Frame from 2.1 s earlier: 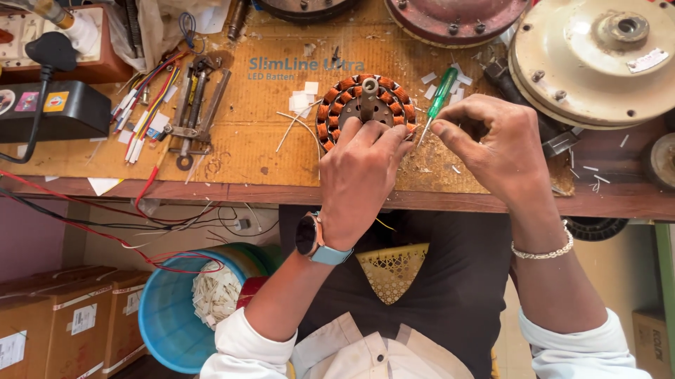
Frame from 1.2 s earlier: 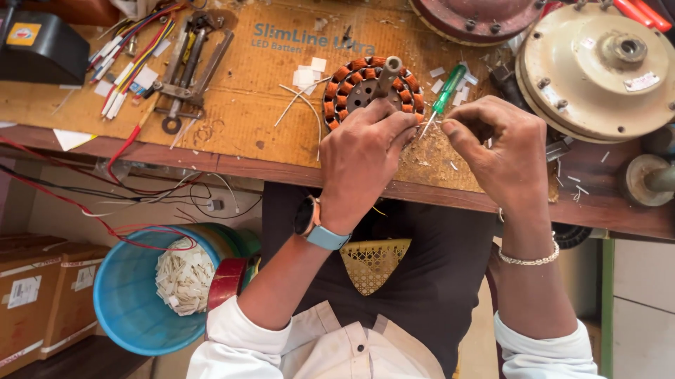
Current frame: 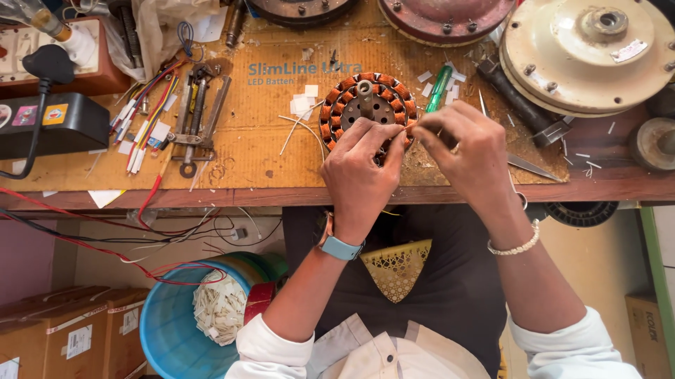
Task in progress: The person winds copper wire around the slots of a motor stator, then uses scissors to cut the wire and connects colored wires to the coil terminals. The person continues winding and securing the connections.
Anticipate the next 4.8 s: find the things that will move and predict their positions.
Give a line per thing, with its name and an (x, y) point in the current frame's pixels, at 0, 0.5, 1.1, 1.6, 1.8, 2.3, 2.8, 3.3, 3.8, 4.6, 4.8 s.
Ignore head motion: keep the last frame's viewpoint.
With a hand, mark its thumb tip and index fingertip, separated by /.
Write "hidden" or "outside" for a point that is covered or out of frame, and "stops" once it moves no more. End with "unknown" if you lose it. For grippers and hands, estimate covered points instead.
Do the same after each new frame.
thin copper wire strand: (409, 127) (411, 130) (410, 124) (416, 126) (414, 132) (418, 132) (422, 144) (420, 142) (418, 132) (423, 152) (422, 149)
left hand: (400, 135)/(398, 128) (405, 141)/(407, 134) (403, 140)/(405, 129) (405, 141)/(405, 131) (407, 140)/(406, 130) (411, 146)/(416, 135) (410, 140)/(406, 131) (411, 145)/(409, 136) stops
right hand: (413, 135)/(420, 125) (411, 121)/(418, 111) (413, 119)/(416, 110) (423, 120)/(428, 109) (419, 131)/(423, 119) (419, 117)/(424, 105) (432, 142)/(439, 136) (426, 143)/(431, 135) (422, 129)/(427, 118) (429, 149)/(434, 143) (427, 146)/(431, 141)

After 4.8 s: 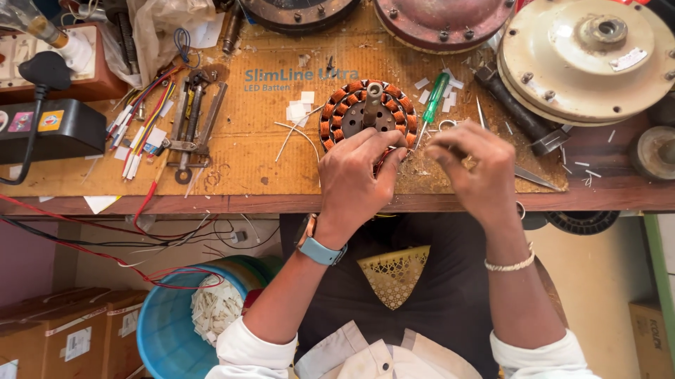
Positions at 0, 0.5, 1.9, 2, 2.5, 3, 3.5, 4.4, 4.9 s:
thin copper wire strand: (417, 149) (410, 144) (409, 158) (411, 150) (411, 151) (412, 134) (416, 145) (411, 154) (408, 152)
right hand: (422, 147)/(427, 141) (412, 142)/(421, 135) (414, 161)/(418, 148) (418, 154)/(423, 143) (416, 157)/(422, 143) (412, 131)/(418, 118) (423, 143)/(429, 134) (416, 158)/(423, 147) (414, 159)/(419, 147)

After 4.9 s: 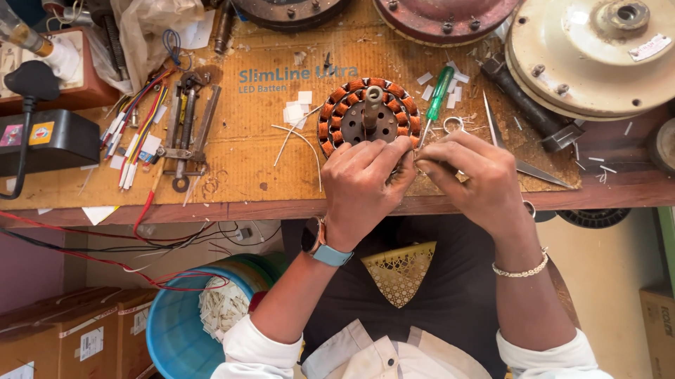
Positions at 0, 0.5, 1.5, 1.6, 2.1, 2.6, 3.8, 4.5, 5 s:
left hand: (408, 151)/(406, 141) (408, 152)/(407, 139) (416, 153)/(413, 140) (416, 153)/(412, 139) (415, 155)/(411, 142) (412, 154)/(409, 142) (410, 154)/(407, 141) (411, 153)/(406, 142) (395, 157)/(395, 140)
right hand: (421, 163)/(426, 151) (424, 167)/(428, 157) (424, 164)/(426, 155) (428, 164)/(429, 155) (422, 158)/(427, 149) (420, 158)/(427, 147) (419, 157)/(423, 149) (424, 155)/(426, 151) (443, 159)/(428, 175)

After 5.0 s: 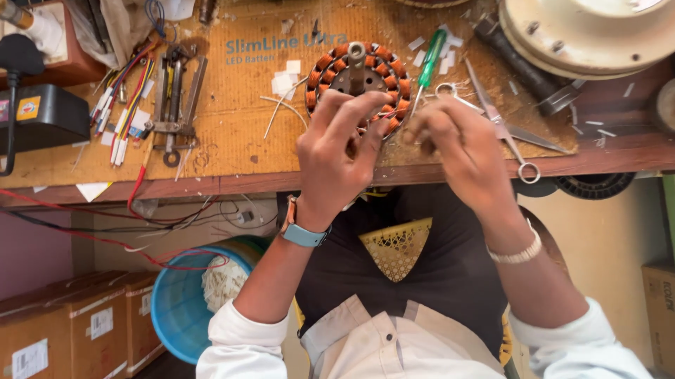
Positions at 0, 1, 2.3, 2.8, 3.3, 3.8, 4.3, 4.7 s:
motor stator with copper coils: (359, 91) (346, 70) stops
red, yellow and blue lead wires with white sleeves: (353, 200) (364, 195) (346, 187) (351, 190) (357, 215) (334, 203) (342, 192) (359, 189)
left hand: (381, 119)/(380, 100) (365, 236)/(365, 232) (346, 245)/(316, 202) (358, 217)/(353, 197) (364, 251)/(360, 240) (329, 241)/(325, 231) (349, 227)/(345, 214) (359, 198)/(363, 193)
right hand: (432, 122)/(418, 141) (381, 204)/(387, 188) (362, 207)/(369, 184) (364, 216)/(358, 196) (371, 251)/(364, 236) (342, 223)/(339, 206) (356, 218)/(352, 207) (429, 183)/(435, 174)

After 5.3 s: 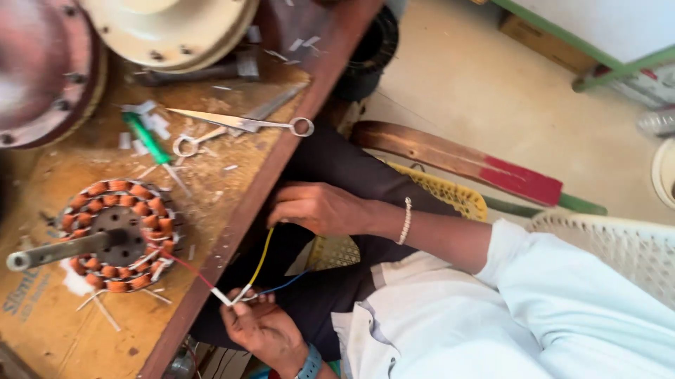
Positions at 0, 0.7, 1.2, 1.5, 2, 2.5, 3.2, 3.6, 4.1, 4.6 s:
red, yellow and blue lead wires with white sleeves: (232, 299) (224, 314) (231, 315) (213, 337) (227, 338) (232, 324) outside (143, 364) (183, 350) (177, 268)
thin copper wire strand: hidden hidden hidden hidden hidden hidden (203, 241) (222, 217) (222, 225) (209, 233)
left hand: (234, 299)/(240, 288) (227, 314)/(232, 310) (245, 332)/(219, 328) (270, 303)/(254, 295) (164, 306)/(163, 308) (141, 352)/(150, 336) outside (195, 285)/(184, 279) (233, 288)/(229, 279) (185, 289)/(182, 281)
right hand: (291, 224)/(276, 220) (295, 231)/(289, 222) (302, 272)/(304, 261) (280, 284)/(278, 274) (254, 253)/(238, 248) (228, 232)/(200, 232) (214, 239)/(206, 228) (230, 210)/(227, 204) (235, 201)/(243, 195) (220, 208)/(233, 199)

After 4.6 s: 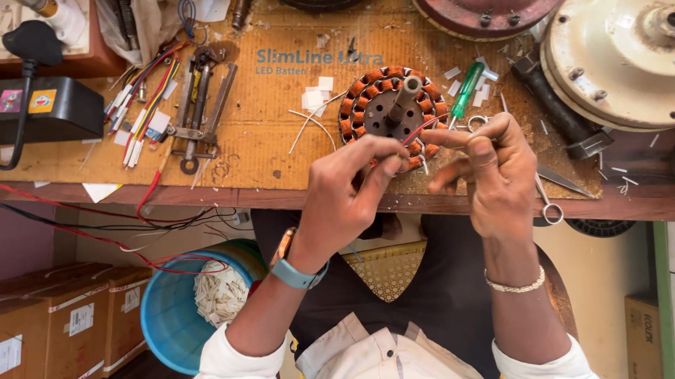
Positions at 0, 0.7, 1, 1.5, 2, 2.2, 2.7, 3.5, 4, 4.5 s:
motor stator with copper coils: (392, 118) (392, 118) (395, 115) (397, 119) (396, 112) (395, 113) (410, 110) (400, 111) (395, 115) (387, 116)
red, yellow and blue lead wires with white sleeves: (406, 139) (407, 152) (412, 150) (408, 146) (370, 203) (371, 205) (425, 138) (424, 121) stops
thin copper wire strand: (432, 142) (448, 143) (433, 148) (440, 151) (427, 141) (428, 139) (444, 141) (456, 159) (456, 155) (453, 151)
left hand: (397, 159)/(402, 151) (426, 159)/(437, 125) (425, 165)/(432, 138) (424, 166)/(427, 134) (415, 147)/(412, 133) (414, 146)/(413, 132) (430, 152)/(433, 126) (432, 153)/(437, 137) (438, 157)/(437, 143) (438, 158)/(432, 148)
right hand: (485, 138)/(478, 141) (474, 151)/(477, 133) (439, 157)/(444, 141) (440, 160)/(452, 122) (440, 144)/(446, 132) (440, 143)/(446, 131) (446, 144)/(460, 134) (474, 171)/(483, 162) (472, 159)/(483, 153) (463, 146)/(475, 148)

